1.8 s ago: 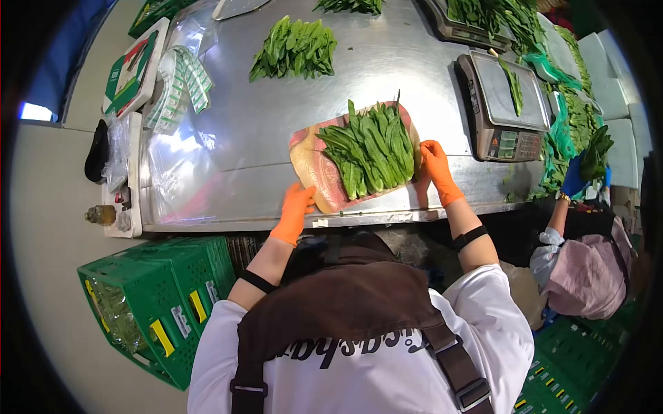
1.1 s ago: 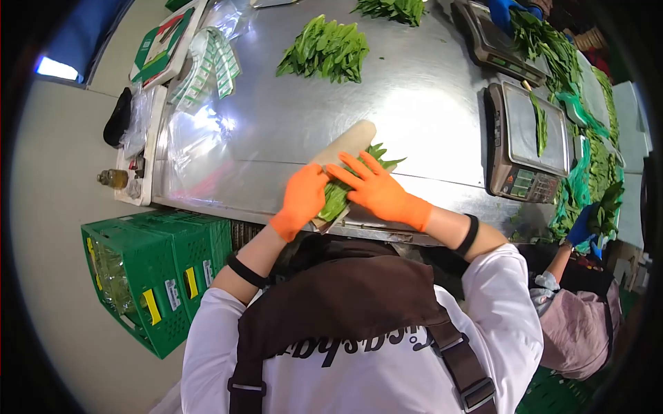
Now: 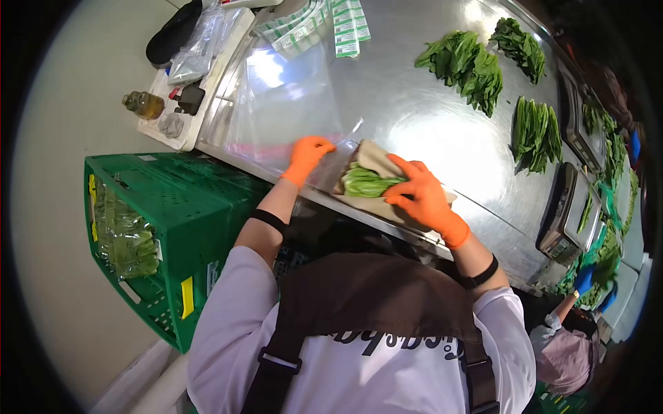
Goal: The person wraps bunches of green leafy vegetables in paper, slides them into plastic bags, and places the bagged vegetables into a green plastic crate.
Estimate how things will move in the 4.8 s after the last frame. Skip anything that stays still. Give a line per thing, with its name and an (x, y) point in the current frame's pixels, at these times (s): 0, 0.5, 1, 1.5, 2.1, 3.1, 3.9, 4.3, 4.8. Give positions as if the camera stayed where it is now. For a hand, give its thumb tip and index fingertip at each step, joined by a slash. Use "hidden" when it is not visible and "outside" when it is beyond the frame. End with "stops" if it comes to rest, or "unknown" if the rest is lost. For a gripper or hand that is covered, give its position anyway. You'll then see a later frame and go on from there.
printed paper wrapping sheet: (392, 188) (387, 181) (395, 199) (420, 187) (420, 185) (407, 171) (450, 212) (465, 196) (477, 200)
bunch of leafy greens: (378, 184) (365, 178) (384, 194) (417, 173) (404, 187) (415, 172) (441, 225) (457, 204) (485, 209)
clear plastic bag: (295, 103) (299, 111) (329, 122) (386, 126) (407, 141) (398, 178) (445, 222) (456, 208) (472, 205)
left hand: (332, 147)/(329, 147) (356, 137)/(349, 137) (366, 153)/(359, 151) (410, 169)/(404, 167) (389, 167)/(399, 176) (375, 200)/(378, 225) (358, 200)/(355, 232) (443, 212)/(445, 231) (460, 211)/(460, 223)
right hand: (393, 201)/(390, 193) (374, 193)/(370, 186) (398, 212)/(395, 205) (415, 189)/(418, 182) (439, 208)/(438, 199) (452, 152)/(442, 165) (506, 207)/(501, 226) (507, 202)/(497, 210) (493, 242)/(501, 241)

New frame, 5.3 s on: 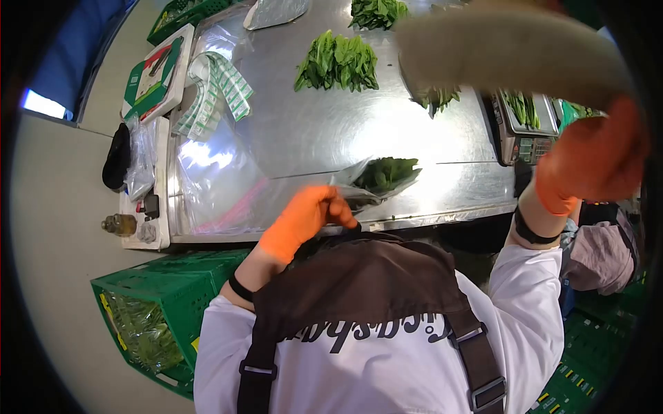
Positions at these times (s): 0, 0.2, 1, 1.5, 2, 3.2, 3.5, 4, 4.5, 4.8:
printed paper wrapping sheet: (508, 52) (429, 60) (385, 154) stops
bunch of leafy greens: (383, 174) (362, 204) (338, 205) (336, 208) (336, 210) (339, 212) (335, 210) (330, 173) (347, 192) (360, 219)
clear plastic bag: (375, 180) (367, 208) (339, 218) (340, 219) (341, 224) (344, 226) (337, 223) (330, 174) (348, 192) (360, 219)
left hand: (333, 186)/(336, 207) (325, 219)/(326, 237) (315, 257)/(320, 262) (321, 255)/(326, 262) (318, 261)/(321, 266) (312, 270)/(305, 260) (300, 247)/(298, 245) (269, 157)/(269, 152) (300, 197)/(302, 215) (327, 226)/(326, 233)
right hand: (461, 108)/(455, 94) (421, 111)/(410, 103) (355, 154)/(356, 160) (338, 161)/(334, 149) (389, 209)/(393, 201) (443, 274)/(441, 266) (391, 214)/(386, 208) (366, 119)/(365, 122) (393, 173)/(394, 183) (395, 216)/(396, 228)

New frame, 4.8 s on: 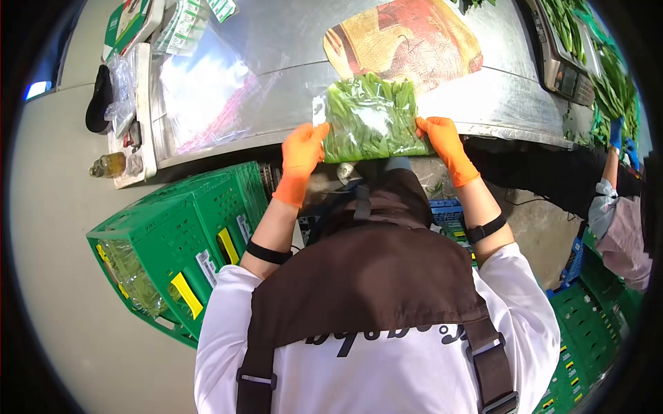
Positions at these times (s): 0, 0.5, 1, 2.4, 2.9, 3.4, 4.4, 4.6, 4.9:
bunch of leafy greens: (371, 119) (372, 118) (363, 93) (152, 314) (146, 296) (140, 276) stops
clear plastic bag: (371, 119) (372, 118) (363, 93) (152, 315) (146, 297) (140, 276) stops
left hand: (327, 124)/(327, 135) (348, 103)/(362, 90) (289, 86)/(318, 75) (251, 301)/(252, 283) (240, 275)/(242, 259) (292, 131)/(300, 116) outside outside outside
right hand: (417, 119)/(417, 134) (422, 143)/(415, 119) (402, 32)/(397, 43) (150, 309)/(144, 313) (164, 306)/(163, 304) (438, 167)/(444, 162) outside outside outside

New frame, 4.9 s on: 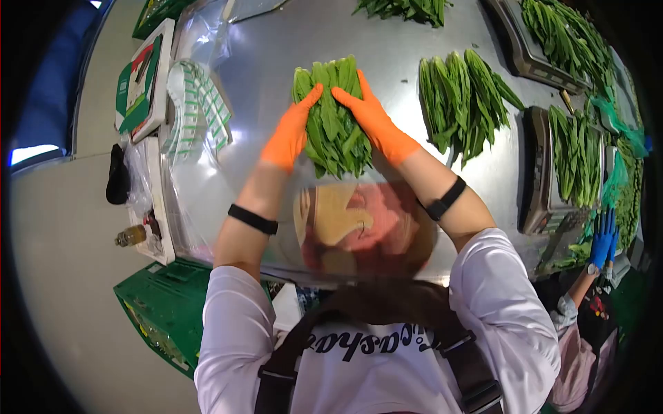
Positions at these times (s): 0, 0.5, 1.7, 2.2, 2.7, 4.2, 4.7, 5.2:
printed paper wrapping sheet: (363, 228) (363, 228) (315, 247) (242, 244) (269, 261) (317, 231) (342, 232) (347, 226)
bunch of leafy greens: (331, 116) (358, 221) (304, 231) hidden hidden hidden (333, 260) (326, 293)
clear plastic bag: hidden hidden hidden (210, 211) (211, 209) (238, 251) (325, 248) (320, 286)
left hand: (318, 88)/(328, 89) (358, 214)/(320, 199) (305, 253)/(312, 246) (232, 236)/(231, 233) (239, 236)/(238, 234) (295, 292)/(283, 275) (294, 258)/(317, 253) (268, 275)/(274, 287)
right hand: (338, 90)/(344, 75) (369, 215)/(386, 186) (313, 280)/(307, 241) (252, 260)/(217, 232) (270, 281)/(242, 253) (298, 264)/(288, 245) (365, 291)/(369, 278) (373, 265)/(378, 274)

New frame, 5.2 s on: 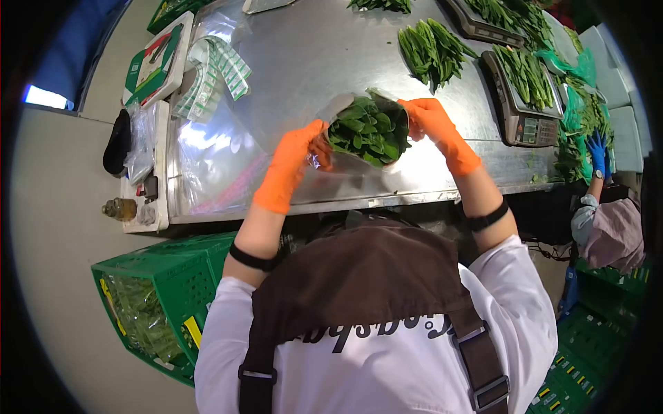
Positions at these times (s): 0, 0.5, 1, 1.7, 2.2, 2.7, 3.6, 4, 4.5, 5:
printed paper wrapping sheet: (365, 126) (379, 149) (374, 128) (431, 20) (355, 119) stops
bunch of leafy greens: (369, 129) (380, 153) (371, 121) (370, 162) (329, 173) (358, 170) (354, 192) stops
clear plastic bag: (360, 129) (371, 155) (355, 134) (366, 174) (327, 166) (350, 171) (360, 211) (360, 208) (357, 210) (358, 204)
left hand: (313, 116)/(314, 140) (331, 145)/(337, 168) (316, 123)/(318, 153) (329, 176)/(317, 209) (264, 159)/(263, 153) (266, 180)/(278, 183) (327, 244)/(329, 249) (324, 245)/(327, 248) (324, 245)/(324, 248) (315, 242)/(317, 240)
right hand: (403, 96)/(407, 116) (379, 112)/(386, 119) (386, 138)/(394, 131) (378, 38)/(357, 30) (357, 192)/(351, 180) (384, 175)/(380, 155) (413, 245)/(411, 245) (331, 266)/(332, 262) (338, 269)/(337, 260) (447, 297)/(448, 291)

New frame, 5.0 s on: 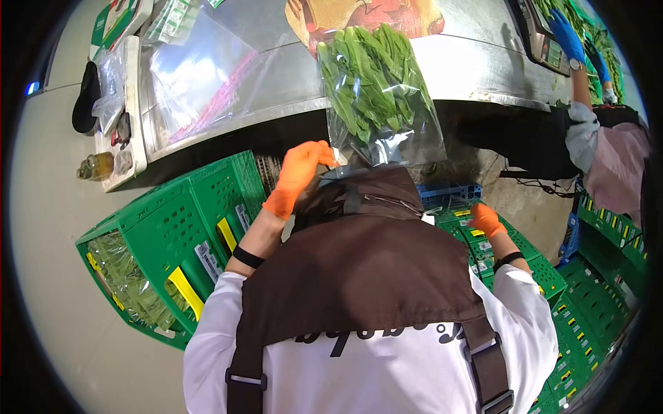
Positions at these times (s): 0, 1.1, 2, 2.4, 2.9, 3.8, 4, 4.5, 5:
bunch of leafy greens: (371, 81) (332, 6) (363, 75) (345, 46) (348, 97) (81, 297) (118, 321) (140, 274) (125, 284)
clear plastic bag: (377, 98) (333, 9) (363, 75) (345, 46) (348, 97) (81, 297) (118, 321) (140, 274) (125, 284)
left hand: (325, 147)/(327, 146) outside (352, 75)/(357, 62) (254, 8)/(319, 19) (314, 132)/(301, 99) (210, 264)/(214, 232) (229, 283)/(230, 256) (248, 284)/(248, 261) (277, 136)/(287, 125)
right hand: (473, 219)/(473, 213) outside (423, 89)/(414, 63) (388, 7)/(382, 6) (381, 18)/(394, 36) (90, 337)/(46, 308) (97, 320)/(88, 323) (146, 268)/(136, 263) (335, 149)/(331, 146)

